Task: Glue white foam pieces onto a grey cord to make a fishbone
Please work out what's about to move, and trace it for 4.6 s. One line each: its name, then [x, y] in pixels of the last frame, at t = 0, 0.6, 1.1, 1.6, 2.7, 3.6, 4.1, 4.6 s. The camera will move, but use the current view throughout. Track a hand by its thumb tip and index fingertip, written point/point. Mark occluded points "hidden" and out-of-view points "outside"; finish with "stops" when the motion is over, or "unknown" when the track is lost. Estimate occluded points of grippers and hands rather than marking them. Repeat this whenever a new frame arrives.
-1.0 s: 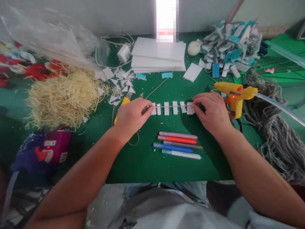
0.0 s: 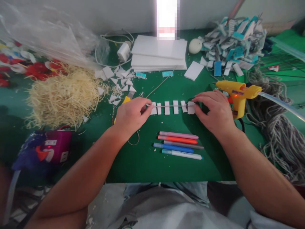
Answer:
long grey cord: [149, 106] [149, 106] [148, 106] [148, 106] [147, 106] [147, 105] [144, 110] [166, 119]
left hand: [148, 105]/[150, 105] [147, 105]/[150, 104] [146, 106]/[150, 104] [143, 108]/[148, 104] [143, 106]/[148, 105] [141, 105]/[146, 106] [147, 129]/[154, 137] [156, 114]/[163, 114]
right hand: [194, 103]/[189, 105] [191, 110]/[187, 102] [190, 110]/[186, 100] [191, 110]/[187, 101] [191, 110]/[187, 102] [191, 110]/[187, 102] [197, 107]/[195, 93] [185, 117]/[179, 113]

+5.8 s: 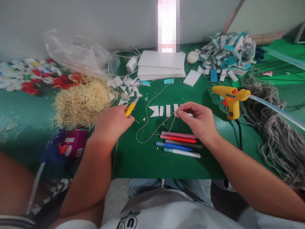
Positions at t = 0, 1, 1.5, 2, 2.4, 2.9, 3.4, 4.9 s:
yellow utility knife: [130, 109] [153, 119] [157, 121] [157, 119] [157, 119] [158, 121] [156, 118] [161, 114]
long grey cord: [139, 132] [148, 136] [147, 110] [147, 109] [146, 109] [147, 109] [148, 109] [151, 100]
left hand: [127, 115]/[125, 116] [152, 128]/[153, 122] [157, 128]/[157, 121] [158, 126]/[157, 119] [157, 127]/[156, 120] [158, 130]/[159, 120] [155, 128]/[157, 118] [159, 118]/[152, 116]
right hand: [176, 113]/[176, 114] [183, 106]/[181, 107] [184, 108]/[179, 104] [180, 110]/[178, 99] [177, 111]/[175, 101] [177, 112]/[171, 104] [173, 109]/[178, 115] [171, 114]/[177, 119]

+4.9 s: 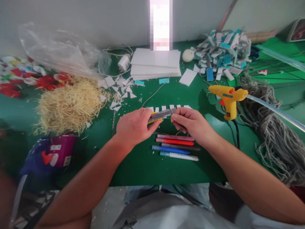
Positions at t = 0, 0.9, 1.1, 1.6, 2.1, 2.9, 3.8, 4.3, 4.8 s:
yellow utility knife: [156, 117] [138, 100] [141, 95] [144, 103] [116, 127] [125, 133] stops
long grey cord: [145, 102] [143, 119] [143, 119] [143, 119] [143, 119] [143, 119] [140, 116] [145, 124] [145, 124]
short grey cord piece: hidden [184, 117] [186, 114] [182, 115] [186, 113] [185, 120] [180, 124] [198, 115] [183, 112]
left hand: [155, 120]/[147, 118] [135, 103]/[131, 106] [135, 106]/[139, 94] [144, 109]/[146, 99] [108, 131]/[117, 126] [186, 138]/[180, 128] [169, 131]/[170, 135] [122, 128]/[126, 127] [148, 116]/[153, 103]
right hand: [166, 117]/[174, 122] [178, 111]/[185, 118] [179, 108]/[184, 115] [174, 106]/[179, 115] [178, 104]/[184, 112] [190, 116]/[186, 124] [187, 121]/[185, 123] [201, 106]/[201, 114] [194, 104]/[194, 110]

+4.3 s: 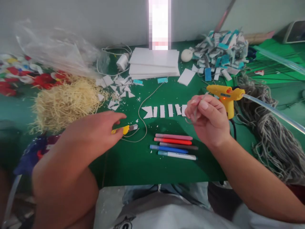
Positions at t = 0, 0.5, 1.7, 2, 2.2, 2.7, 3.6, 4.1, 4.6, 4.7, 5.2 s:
short grey cord piece: [194, 113] [180, 110] [181, 97] [172, 103] [168, 104] [165, 108] [166, 110] [166, 110] [167, 109] [168, 109] [170, 104]
left hand: [119, 127]/[123, 126] [146, 115]/[151, 102] [170, 103]/[166, 104] [152, 97]/[153, 103] [146, 102]/[147, 111] [143, 107]/[142, 110] [141, 109]/[144, 112] [140, 110]/[143, 114] [140, 110]/[142, 114] [140, 110]/[142, 114] [142, 108]/[146, 109]
right hand: [197, 103]/[198, 112] [190, 102]/[191, 108] [192, 92]/[194, 96] [188, 100]/[188, 101] [186, 102]/[185, 103] [183, 106]/[184, 108] [185, 106]/[183, 108] [188, 110]/[185, 111] [192, 111]/[188, 109] [192, 110]/[188, 109] [195, 105]/[190, 102]

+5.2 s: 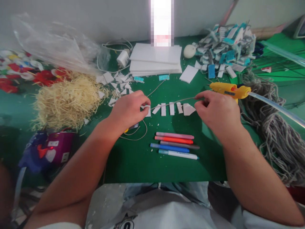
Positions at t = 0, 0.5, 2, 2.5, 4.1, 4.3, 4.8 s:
short grey cord piece: [172, 102] [172, 105] [186, 107] [187, 105] hidden hidden hidden
left hand: [143, 106]/[147, 106] [146, 108]/[149, 110] [179, 106]/[178, 108] [184, 106]/[182, 110] [184, 111]/[189, 97] [180, 106]/[189, 97] [179, 104]/[190, 99]
right hand: [198, 104]/[192, 100] [194, 106]/[192, 107] [187, 112]/[185, 104] [188, 111]/[185, 107] [240, 145]/[224, 142] [222, 142]/[220, 146] [228, 113]/[240, 105]

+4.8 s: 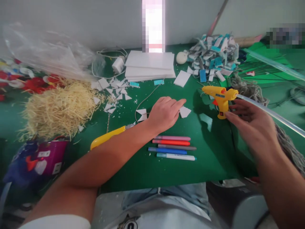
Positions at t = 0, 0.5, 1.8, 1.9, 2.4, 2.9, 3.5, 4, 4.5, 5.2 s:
yellow hot glue gun: [221, 96] [220, 95] [230, 89] [230, 89] [227, 90] [227, 90] [227, 91] [225, 96] [214, 106] [213, 111]
left hand: [174, 107]/[184, 102] [180, 109]/[189, 104] [181, 109]/[188, 107] [181, 109]/[188, 107] [181, 109]/[188, 107] [180, 110]/[188, 107] [180, 108]/[185, 107] [175, 107]/[176, 110] [177, 106]/[174, 112] [175, 108]/[173, 113]
right hand: [220, 114]/[230, 106] [210, 104]/[214, 101] [217, 101]/[214, 92] [216, 102]/[212, 91] [209, 104]/[211, 89] [209, 104]/[212, 93] [210, 103]/[214, 94] [211, 108]/[212, 105] [199, 112]/[206, 121] [201, 116]/[203, 126]

